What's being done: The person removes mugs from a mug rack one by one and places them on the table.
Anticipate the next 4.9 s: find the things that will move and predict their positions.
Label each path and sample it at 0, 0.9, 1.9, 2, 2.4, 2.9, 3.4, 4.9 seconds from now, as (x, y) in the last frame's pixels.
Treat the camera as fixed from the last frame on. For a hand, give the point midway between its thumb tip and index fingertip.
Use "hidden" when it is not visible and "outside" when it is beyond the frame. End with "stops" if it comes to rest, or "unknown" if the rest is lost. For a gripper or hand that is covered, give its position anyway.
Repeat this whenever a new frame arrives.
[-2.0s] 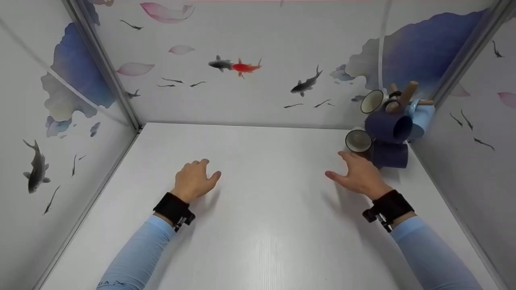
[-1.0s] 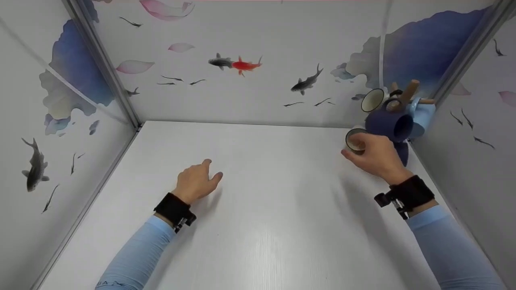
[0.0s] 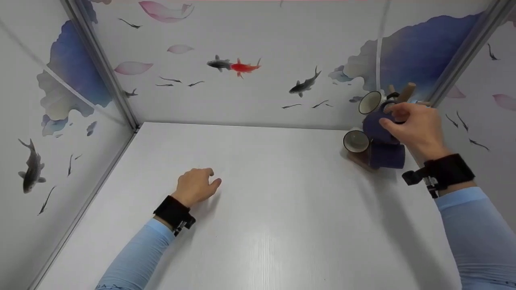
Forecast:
wooden mug rack with hanging mugs: (385, 129) (385, 129) (385, 129) (386, 129) (385, 129) (385, 129) (386, 128) (365, 132)
left hand: (221, 178) (222, 180) (236, 181) (237, 182) (247, 181) (291, 171) (308, 168) (319, 175)
right hand: (388, 117) (423, 85) (396, 106) (396, 107) (396, 106) (398, 103) (397, 106) (376, 111)

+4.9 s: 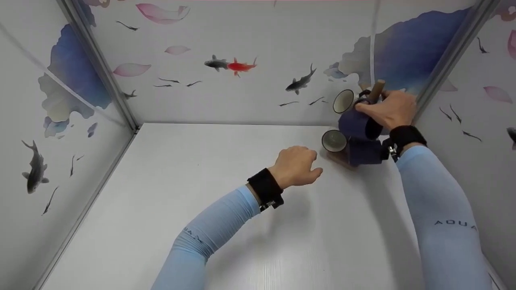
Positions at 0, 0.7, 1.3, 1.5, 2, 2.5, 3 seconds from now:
wooden mug rack with hanging mugs: (360, 126) (354, 128) (353, 128) (354, 128) (354, 127) (355, 127) (346, 129)
light blue mug: hidden (380, 127) (379, 125) (379, 125) (379, 124) (379, 125) (369, 126)
left hand: (316, 169) (331, 156) (348, 120) (351, 116) (359, 112) (360, 111) (347, 110)
right hand: (370, 106) (365, 99) (379, 102) (380, 102) (380, 102) (380, 104) (368, 105)

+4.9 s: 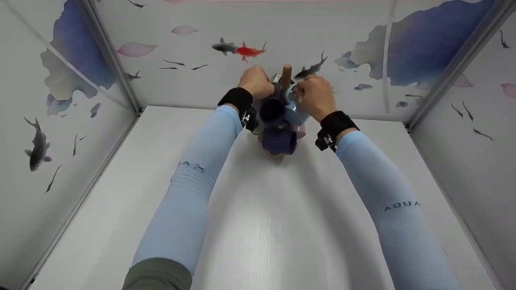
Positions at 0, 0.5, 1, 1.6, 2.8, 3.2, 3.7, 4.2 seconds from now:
left hand: (268, 90) (273, 92) (266, 87) (267, 89) (257, 97) (248, 129) (249, 148) (249, 158)
right hand: (302, 94) (300, 93) (298, 94) (297, 91) (319, 89) (314, 99) (308, 100) (306, 94)

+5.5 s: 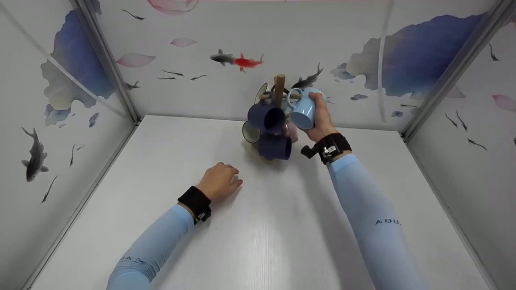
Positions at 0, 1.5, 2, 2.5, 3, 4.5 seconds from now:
light blue mug: (306, 110) (308, 117) (299, 130) (294, 140) (288, 149) (277, 163)
left hand: (244, 178) (248, 174) (249, 174) (257, 169) (261, 164) (262, 166)
right hand: (311, 99) (309, 107) (300, 121) (294, 130) (288, 140) (276, 155)

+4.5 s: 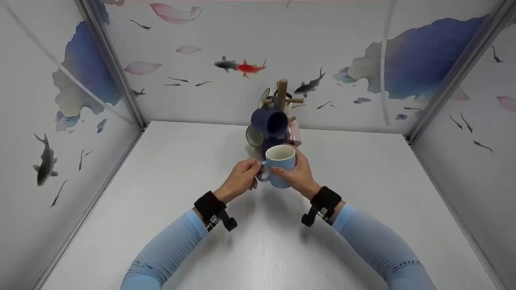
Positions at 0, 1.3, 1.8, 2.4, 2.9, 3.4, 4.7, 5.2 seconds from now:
light blue mug: (281, 166) (278, 172) (276, 173) (264, 169) (255, 167) (243, 162) (191, 165) (183, 168)
left hand: (266, 169) (262, 175) (259, 177) (251, 174) (242, 174) (231, 172) (183, 178) (177, 181)
right hand: (280, 159) (277, 165) (275, 169) (280, 167) (291, 166) (302, 163) (318, 165) (322, 165)

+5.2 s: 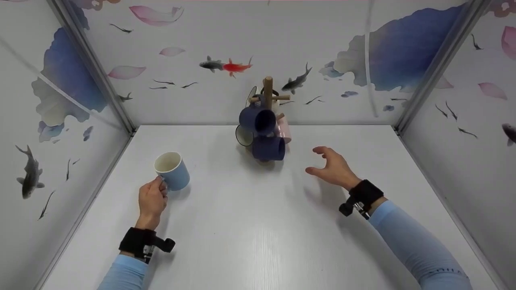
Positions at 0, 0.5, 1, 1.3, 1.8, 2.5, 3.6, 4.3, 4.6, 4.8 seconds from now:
light blue mug: (173, 172) (166, 178) (161, 183) (163, 186) (162, 190) (160, 194) stops
left hand: (167, 185) (161, 190) (156, 194) (156, 199) (156, 204) (155, 209) (168, 194) (213, 191) (220, 194) (220, 195)
right hand: (313, 161) (313, 161) (314, 162) (314, 163) (315, 165) (313, 165) (314, 151) (315, 146) (313, 144) (312, 143)

